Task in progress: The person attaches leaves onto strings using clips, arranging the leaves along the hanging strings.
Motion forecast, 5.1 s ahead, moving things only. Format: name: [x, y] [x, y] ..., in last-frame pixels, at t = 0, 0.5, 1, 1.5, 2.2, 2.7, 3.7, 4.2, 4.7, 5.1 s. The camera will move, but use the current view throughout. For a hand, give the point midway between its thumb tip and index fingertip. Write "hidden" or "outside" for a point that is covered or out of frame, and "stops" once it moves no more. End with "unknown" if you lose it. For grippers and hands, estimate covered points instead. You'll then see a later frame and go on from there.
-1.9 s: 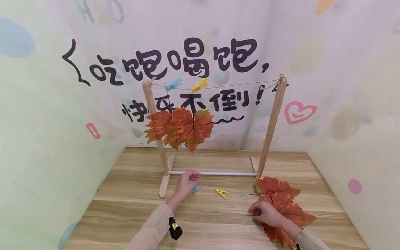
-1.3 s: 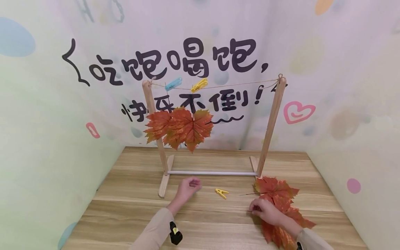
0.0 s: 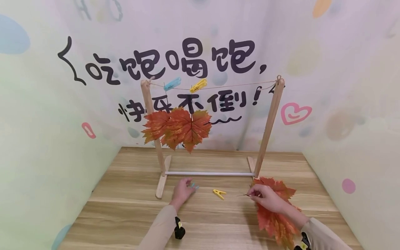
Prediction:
blue clothespin: [194, 187] [194, 187] [192, 187] [195, 182] [200, 164] [200, 150] [205, 115] [205, 100] [206, 76] [211, 72]
red-orange maple leaf: [277, 219] [276, 220] [276, 220] [272, 216] [269, 205] [269, 195] [250, 174] [243, 159] [233, 142] [228, 135]
left hand: [194, 183] [198, 185] [195, 187] [198, 182] [203, 165] [201, 150] [199, 114] [199, 98] [202, 74] [207, 70]
right hand: [248, 197] [246, 197] [244, 198] [243, 192] [241, 175] [241, 163] [237, 142] [234, 127] [227, 110] [225, 101]

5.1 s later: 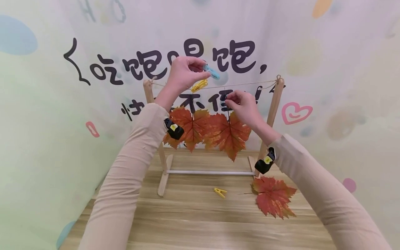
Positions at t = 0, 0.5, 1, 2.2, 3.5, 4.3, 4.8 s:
blue clothespin: [211, 72] [212, 78] [215, 80] [218, 83] stops
red-orange maple leaf: [229, 134] [225, 130] [223, 128] stops
left hand: [208, 70] [208, 76] [208, 78] [213, 78] [210, 74] [213, 107] [212, 133]
right hand: [225, 100] [223, 96] [223, 95] [221, 94] [227, 100] [241, 131] [244, 154]

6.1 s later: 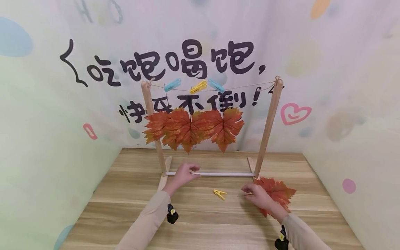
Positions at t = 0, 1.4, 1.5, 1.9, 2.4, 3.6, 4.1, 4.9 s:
yellow clothespin: [219, 194] [219, 194] [219, 194] [219, 194] [223, 193] [205, 175] [204, 166] [209, 156]
red-orange maple leaf: [275, 194] [273, 207] [271, 208] [268, 208] [266, 208] [263, 206] [266, 200] [273, 187]
left hand: [201, 171] [209, 186] [212, 187] [217, 189] [223, 196] [208, 177] [206, 168] [208, 158]
right hand: [243, 193] [242, 186] [242, 186] [241, 183] [240, 182] [241, 178] [243, 175] [251, 158]

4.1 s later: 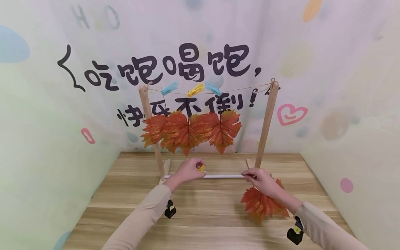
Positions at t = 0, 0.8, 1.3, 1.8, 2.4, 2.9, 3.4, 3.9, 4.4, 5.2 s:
yellow clothespin: [202, 168] [206, 158] [204, 137] [208, 118] [214, 91] [223, 83] [229, 81] [234, 83] [237, 84] [239, 85]
red-orange maple leaf: [264, 201] [269, 187] [273, 177] [272, 160] [266, 149] [256, 139] [251, 132] stops
left hand: [205, 171] [206, 160] [203, 138] [205, 117] [208, 91] [217, 83] [224, 81] [228, 81] [231, 82] [234, 82]
right hand: [241, 177] [249, 159] [251, 148] [251, 134] [249, 115] [246, 104] [246, 95] stops

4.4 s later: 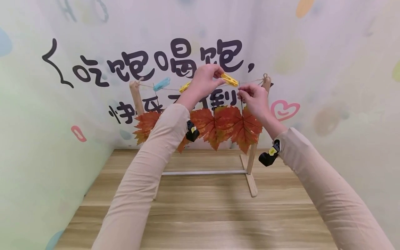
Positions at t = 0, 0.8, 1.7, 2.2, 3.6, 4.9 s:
left hand: [224, 78] [227, 78] [229, 79] [229, 79] [222, 81] [190, 121]
right hand: [238, 90] [239, 90] [239, 90] [238, 91] [243, 97] [251, 125]

